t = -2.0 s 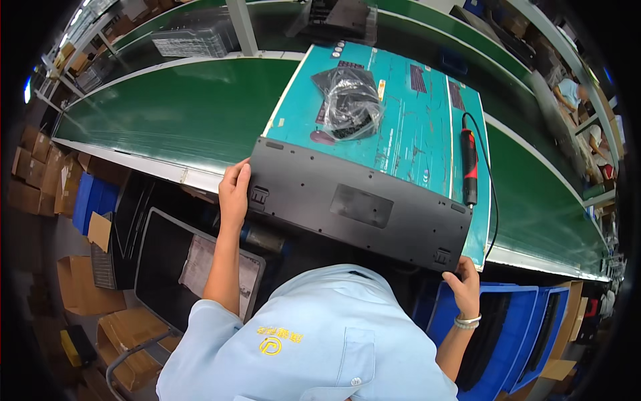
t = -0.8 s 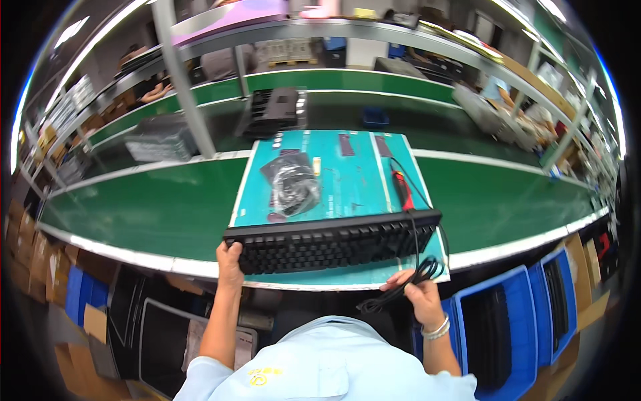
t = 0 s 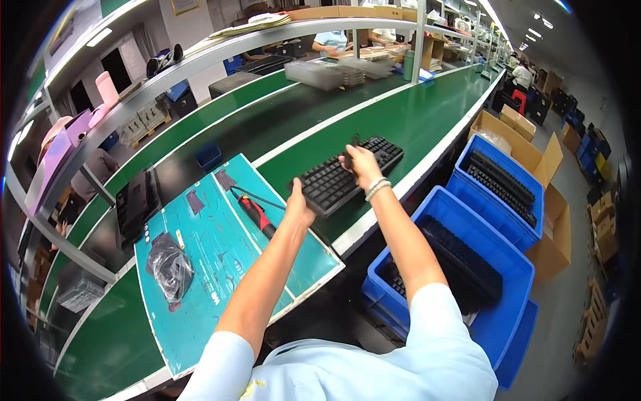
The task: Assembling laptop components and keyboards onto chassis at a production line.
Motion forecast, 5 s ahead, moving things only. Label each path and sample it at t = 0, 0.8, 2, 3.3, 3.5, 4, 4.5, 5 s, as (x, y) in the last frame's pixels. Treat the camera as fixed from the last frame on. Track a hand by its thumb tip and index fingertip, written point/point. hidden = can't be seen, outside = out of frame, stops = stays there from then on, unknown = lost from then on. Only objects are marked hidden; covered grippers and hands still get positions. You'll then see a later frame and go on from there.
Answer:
black keyboard: (346, 174) (304, 224) hidden hidden hidden hidden hidden hidden
left hand: (293, 177)/(305, 180) outside outside outside outside outside outside outside
right hand: (345, 142)/(336, 148) (235, 360)/(217, 356) (185, 373)/(168, 374) (177, 339)/(162, 344) (173, 328)/(159, 332) unknown

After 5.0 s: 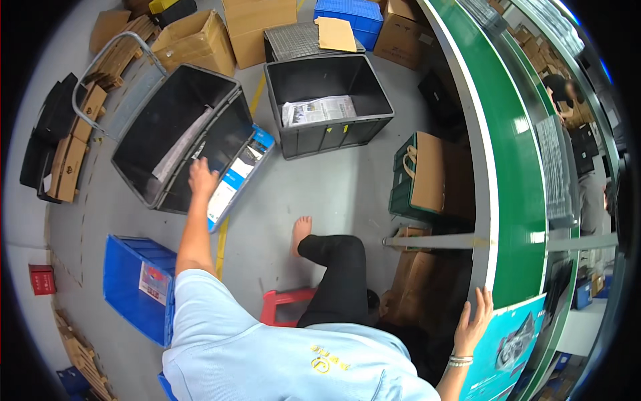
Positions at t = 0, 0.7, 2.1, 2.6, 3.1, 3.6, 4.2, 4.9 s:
large dark plastic bin with grey rim: (182, 138) (189, 135) (195, 125) (232, 131) (221, 116) (255, 67) (252, 57) (230, 32)
black plastic bin lined with newspaper: (329, 103) (326, 98) (364, 174) (378, 176) stops
blue platform cart with metal handle: (215, 170) (139, 132) stops
left hand: (214, 173)/(204, 159) (189, 158)/(181, 160) (188, 167)/(183, 170) (195, 142)/(183, 127) (144, 137)/(138, 144) (119, 107)/(116, 116) (155, 62)/(152, 70) (284, 90)/(269, 82)
right hand: (471, 306)/(482, 289) (294, 142)/(302, 131) (340, 215)/(343, 206) (274, 150)/(291, 142) (273, 109)/(282, 107) (343, 98)/(357, 89) (293, 72)/(306, 77) (322, 74)/(361, 74)

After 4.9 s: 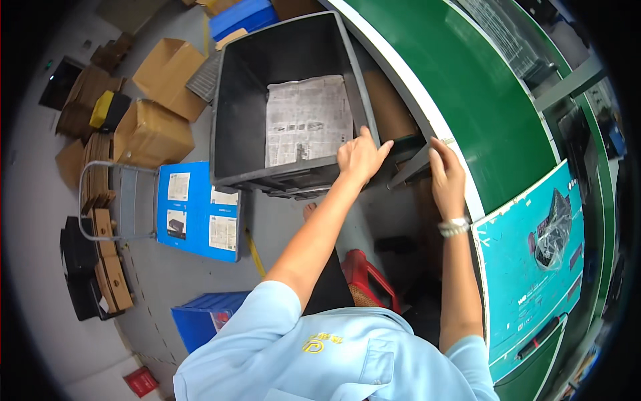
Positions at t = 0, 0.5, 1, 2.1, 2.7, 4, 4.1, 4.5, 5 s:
large dark plastic bin with grey rim: (290, 105) (273, 129) (289, 178) (295, 158) stops
clear plastic bag of black parts: (552, 233) (552, 233) (552, 233) (552, 233) (552, 233) (552, 233) (552, 233) (562, 223) (562, 220)
left hand: (385, 143)/(362, 136) (330, 167)/(320, 156) (220, 267)/(225, 259) (346, 169)/(340, 157) (360, 182)/(348, 159) (459, 286)/(476, 272) (495, 274)/(503, 264) (540, 231)/(545, 223) (535, 235)/(540, 228)
right hand: (432, 154)/(433, 143) (462, 188)/(473, 168) (466, 186)/(474, 171) (464, 208)/(474, 180) (468, 210)/(477, 182) (445, 351)/(447, 343) (473, 353)/(476, 346) (552, 241)/(552, 236) (541, 250)/(541, 247)

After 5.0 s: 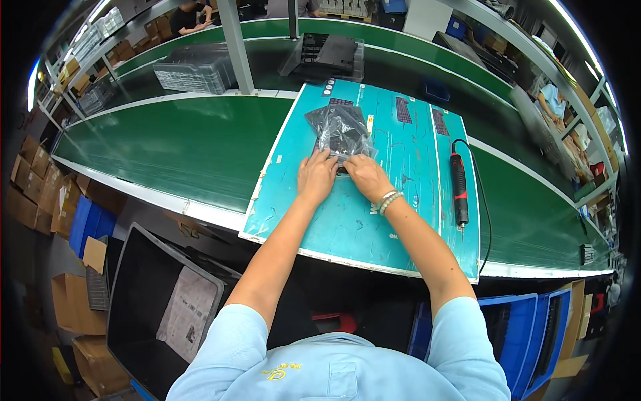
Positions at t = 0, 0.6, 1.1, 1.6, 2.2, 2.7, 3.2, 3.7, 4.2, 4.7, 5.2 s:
black keyboard: (491, 351) (491, 351) (491, 351) (491, 351) (491, 351) (491, 351) (491, 351) (493, 353) (487, 350) (494, 355) (534, 395)
clear plastic bag of black parts: (340, 130) (341, 133) (337, 129) (336, 129) (352, 104) (398, 108) stops
left hand: (334, 168)/(334, 158) (330, 154)/(332, 150) (321, 148)/(325, 145) (316, 146)/(321, 143) (322, 152)/(323, 149) (329, 155)/(329, 149) (341, 190)/(346, 177) (341, 325)/(328, 329) (356, 314)/(340, 313) (365, 293)/(368, 273) (363, 299)/(362, 291)
right hand: (349, 169)/(348, 168) (359, 162)/(357, 154) (365, 131)/(366, 132) (355, 143)/(349, 117) (376, 79)/(376, 81) (427, 108)/(423, 95) (521, 339)/(525, 333) (477, 364)/(490, 359) (481, 352)/(502, 338) (488, 353)/(503, 340) outside

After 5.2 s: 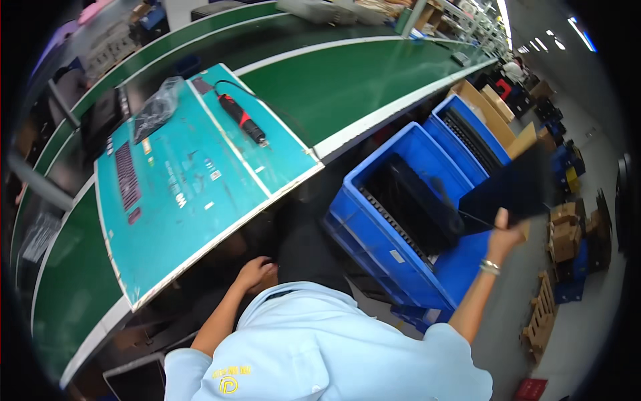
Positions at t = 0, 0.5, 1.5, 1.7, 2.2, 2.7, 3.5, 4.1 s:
black keyboard: (506, 192) (361, 155) (190, 236) (189, 238) (189, 238) (189, 238) (195, 237) (195, 238)
red and black electric screwdriver: (241, 118) (241, 118) (241, 118) (249, 113) (290, 106) (287, 103) (287, 106) (277, 98)
left hand: (270, 265)/(266, 260) (207, 243)/(213, 214) (124, 274)/(114, 268) (188, 258)/(170, 234) (211, 265)/(191, 230) (207, 267)/(190, 235) (236, 238)/(216, 202) (235, 241)/(211, 200)
right hand: (505, 211)/(513, 209) (476, 183)/(469, 155) (252, 118)/(259, 114) (238, 111)/(254, 104) (294, 86)/(282, 89) (302, 78)/(282, 78) (310, 76)/(276, 80) (309, 66)/(270, 66)

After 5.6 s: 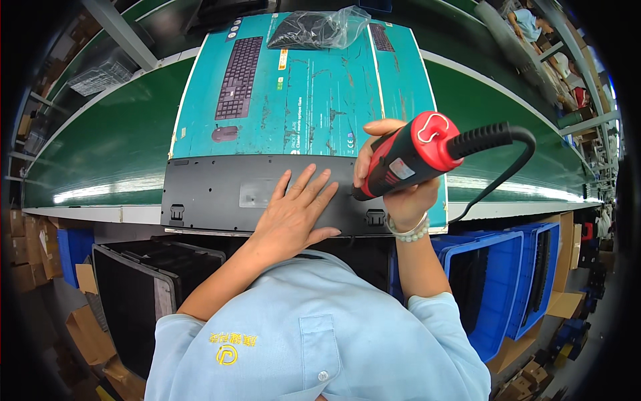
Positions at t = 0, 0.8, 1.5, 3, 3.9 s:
red and black electric screwdriver: (403, 160) (407, 153) (486, 178) (453, 152) (434, 146)
left hand: (334, 229)/(332, 184) (335, 228)/(334, 184) (355, 209)/(363, 190) (286, 116)/(299, 117) (365, 9)/(362, 11)
right hand: (451, 161)/(361, 119) (422, 196)/(373, 119) (546, 236)/(499, 114) (498, 134)/(466, 110) (463, 136)/(446, 116)

